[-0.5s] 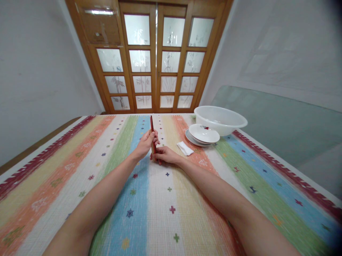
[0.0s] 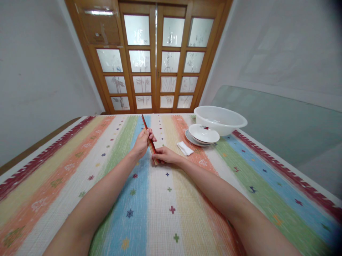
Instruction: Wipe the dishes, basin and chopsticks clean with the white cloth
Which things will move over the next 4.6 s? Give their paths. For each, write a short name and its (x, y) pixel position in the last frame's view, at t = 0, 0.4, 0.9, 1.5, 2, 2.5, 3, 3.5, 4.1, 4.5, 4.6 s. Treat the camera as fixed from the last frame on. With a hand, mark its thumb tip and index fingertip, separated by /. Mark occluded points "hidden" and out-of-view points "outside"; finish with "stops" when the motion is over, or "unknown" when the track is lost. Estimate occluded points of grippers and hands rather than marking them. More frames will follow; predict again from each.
bunch of red and orange chopsticks: (150, 140) (146, 139) (144, 138) (148, 142) (193, 132) (236, 152) (225, 147) (224, 146) (219, 148) stops
left hand: (150, 129)/(151, 133) (143, 127)/(142, 131) (142, 133)/(143, 133) (140, 134)/(143, 136) (140, 137)/(144, 139) (154, 141)/(155, 143) (156, 143)/(155, 144) stops
right hand: (152, 156)/(154, 160) (150, 154)/(152, 151) (161, 148)/(160, 146) (165, 151)/(164, 148) (207, 147)/(206, 144) (256, 168)/(254, 166) (236, 154)/(234, 153) (225, 151)/(229, 148) (215, 152)/(216, 145) stops

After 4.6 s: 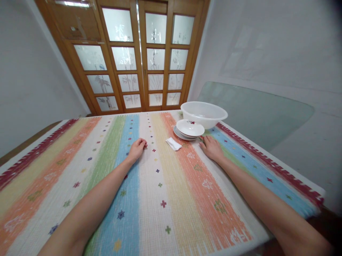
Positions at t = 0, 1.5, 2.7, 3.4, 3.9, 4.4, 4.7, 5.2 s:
left hand: (145, 142)/(146, 144) (145, 143)/(147, 145) (146, 158)/(148, 152) (142, 156)/(143, 147) (143, 157)/(142, 146) unknown

